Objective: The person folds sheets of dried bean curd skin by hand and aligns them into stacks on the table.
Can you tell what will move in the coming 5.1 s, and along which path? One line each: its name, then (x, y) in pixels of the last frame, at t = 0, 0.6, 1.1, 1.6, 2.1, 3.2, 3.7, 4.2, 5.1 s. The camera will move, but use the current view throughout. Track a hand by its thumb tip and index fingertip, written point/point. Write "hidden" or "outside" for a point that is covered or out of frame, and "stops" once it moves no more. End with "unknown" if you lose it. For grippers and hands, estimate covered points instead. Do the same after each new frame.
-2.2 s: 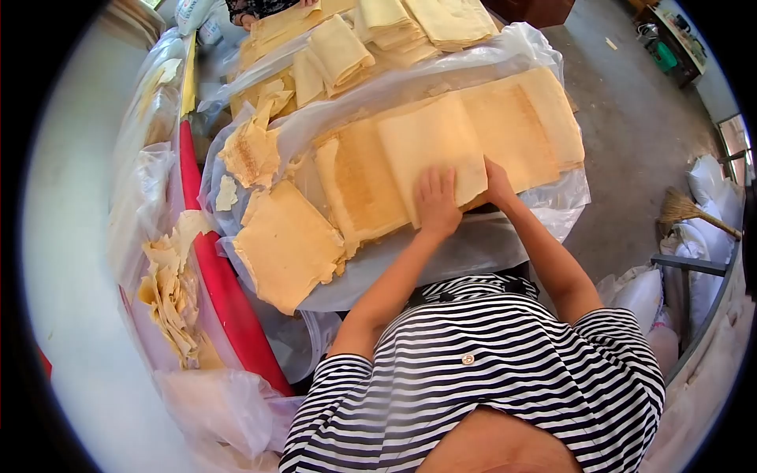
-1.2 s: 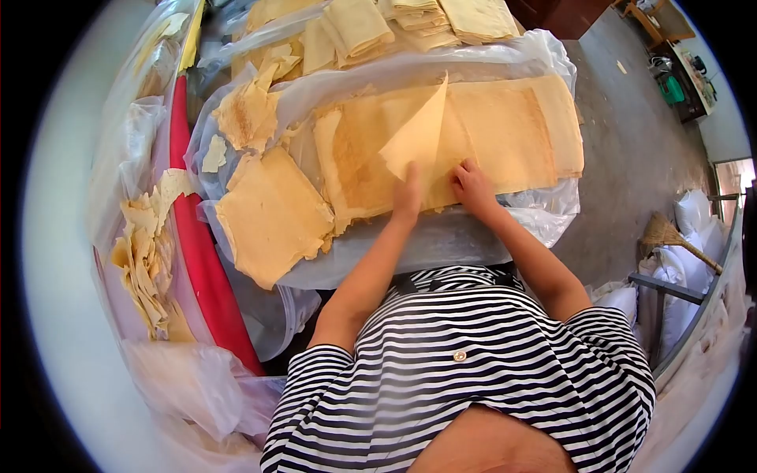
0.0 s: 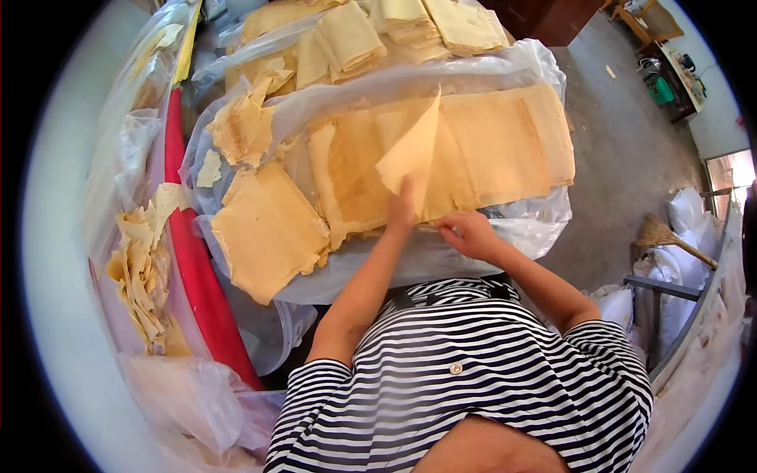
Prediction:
folded bean curd sheet: (426, 156) (431, 155) (434, 158) (424, 160) (429, 156) (402, 159) (404, 159) (404, 158) (394, 159)
left hand: (408, 177)/(407, 172) (457, 211)/(448, 177) (413, 182)/(404, 154) (372, 187)/(371, 157) (373, 188)/(371, 159) (378, 190)/(378, 169) stops
right hand: (445, 234)/(439, 227) (477, 184)/(482, 158) (463, 192)/(461, 168) (513, 178)/(529, 162) (519, 181)/(522, 166) (496, 144)/(500, 131) (535, 121)/(536, 119) (526, 122)/(525, 121) (546, 234)/(553, 227)

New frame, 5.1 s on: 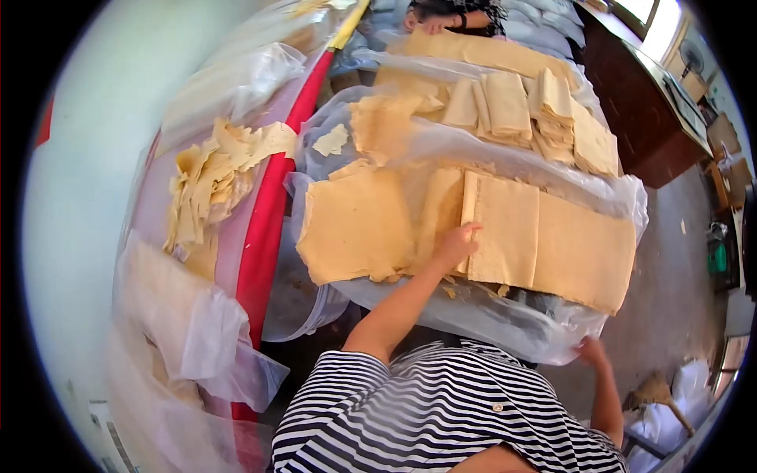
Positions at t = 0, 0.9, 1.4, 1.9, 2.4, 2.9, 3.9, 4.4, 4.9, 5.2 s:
right hand: (573, 349)/(581, 346) (532, 382)/(532, 373) (547, 255)/(547, 252) (502, 236)/(513, 216) stops

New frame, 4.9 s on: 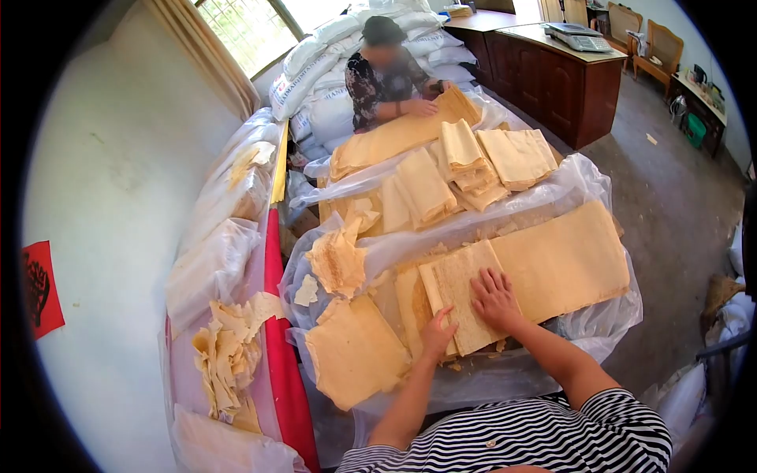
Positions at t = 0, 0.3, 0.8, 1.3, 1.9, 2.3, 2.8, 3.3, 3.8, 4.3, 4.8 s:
left hand: (457, 324)/(451, 307) (457, 324)/(451, 308) (457, 324)/(451, 307) (456, 324)/(451, 307) (457, 324)/(451, 307) (457, 323)/(452, 307) (457, 323)/(451, 307) (456, 324)/(451, 307) (457, 325)/(451, 307) (451, 324)/(444, 309) (472, 329)/(456, 304)
right hand: (476, 302)/(476, 280) (475, 302)/(476, 280) (475, 301)/(476, 280) (476, 302)/(476, 280) (475, 302)/(476, 280) (475, 301)/(475, 280) (475, 302)/(476, 280) (476, 302)/(476, 281) (473, 323)/(470, 306) (463, 363)/(464, 331) (492, 321)/(490, 313)

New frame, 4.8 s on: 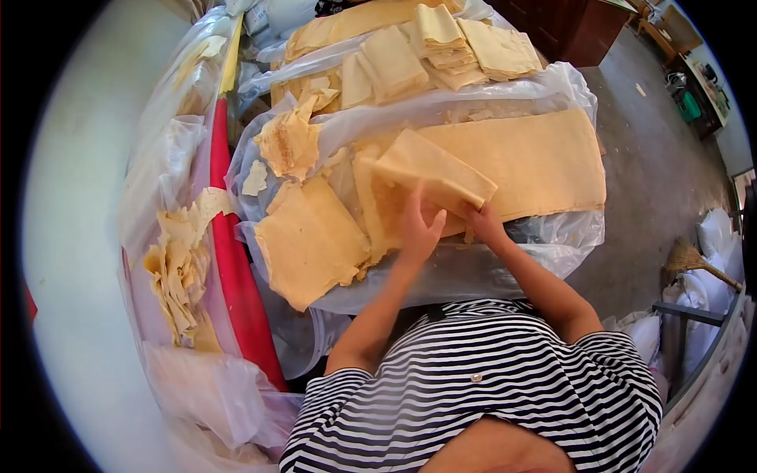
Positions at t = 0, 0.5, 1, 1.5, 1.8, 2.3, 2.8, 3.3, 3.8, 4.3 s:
folded bean curd sheet: (433, 175) (440, 172) (438, 175) (434, 172) (374, 86) (346, 81) stops
left hand: (442, 213)/(424, 184) (453, 186)/(449, 160) (452, 189)/(449, 162) (404, 167)/(406, 159) (352, 114)/(353, 110) (348, 116)/(340, 107) (356, 270)/(332, 242) (359, 261)/(338, 238) (335, 259)/(315, 245) (288, 278)/(282, 274)
right hand: (462, 208)/(459, 200) (475, 188)/(476, 188) (480, 184)/(486, 170) (483, 159)/(479, 151) (476, 165)/(476, 147) (465, 177)/(461, 163) (465, 179)/(461, 165) stops

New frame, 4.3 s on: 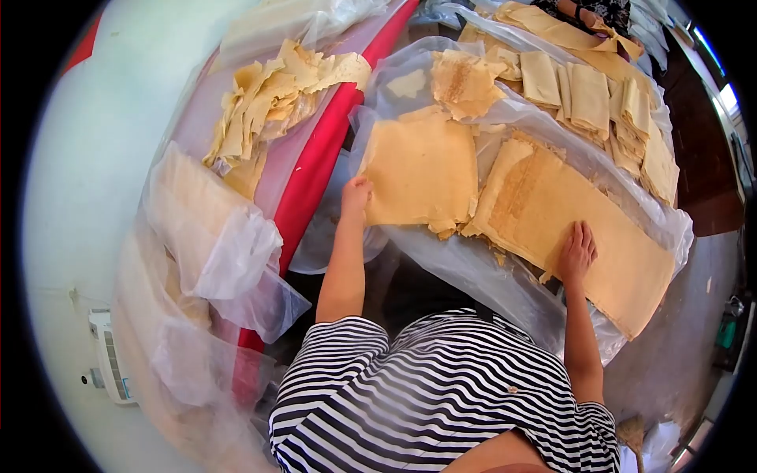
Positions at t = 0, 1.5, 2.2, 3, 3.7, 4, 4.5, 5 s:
square bean curd piece: (419, 169) (410, 163) (516, 151) (577, 235) (580, 237) (577, 237) (585, 237) (597, 236)
long bean curd sheet: (562, 222) (562, 222) (562, 222) (562, 222) (562, 222) (562, 222) (540, 209) (547, 207)
left hand: (371, 185)/(366, 177) (377, 196)/(378, 202) (473, 200)/(475, 177) (503, 221)/(505, 206) (451, 195)/(460, 183) (454, 207)/(463, 200) (502, 218)/(502, 206) (526, 189)/(522, 182)
right hand: (572, 237)/(578, 222) (443, 168)/(441, 172) (582, 164)/(582, 162) (602, 274)/(608, 265) (607, 277)/(618, 272) (608, 281)/(621, 274) (547, 284)/(560, 255) (573, 265)/(578, 242)

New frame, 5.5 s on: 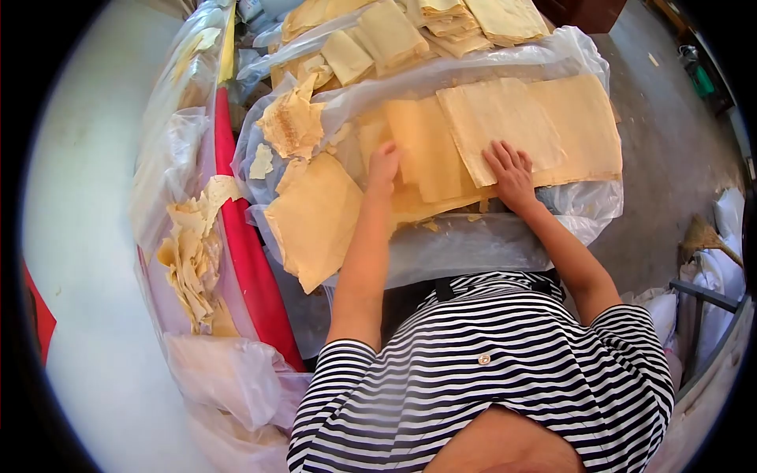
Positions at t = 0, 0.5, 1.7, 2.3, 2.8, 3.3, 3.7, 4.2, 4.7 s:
long bean curd sheet: (435, 148) (437, 141) (534, 123) (542, 125) (545, 126) (551, 125) (563, 122) (581, 91) (542, 121)
left hand: (404, 146)/(403, 141) (464, 183)/(456, 181) (529, 165)/(526, 147) (486, 134)/(485, 116) (470, 94)/(467, 95) (506, 143)/(502, 141) (523, 123)/(530, 126) (518, 158)/(519, 140) (493, 128)/(493, 123)
right hand: (501, 173)/(489, 151) (500, 168)/(488, 151) (543, 187)/(545, 171) (518, 147)/(517, 141) (519, 148)/(519, 140) (518, 147)/(520, 139) (543, 155)/(544, 146) (610, 118)/(608, 100) (530, 173)/(528, 159)

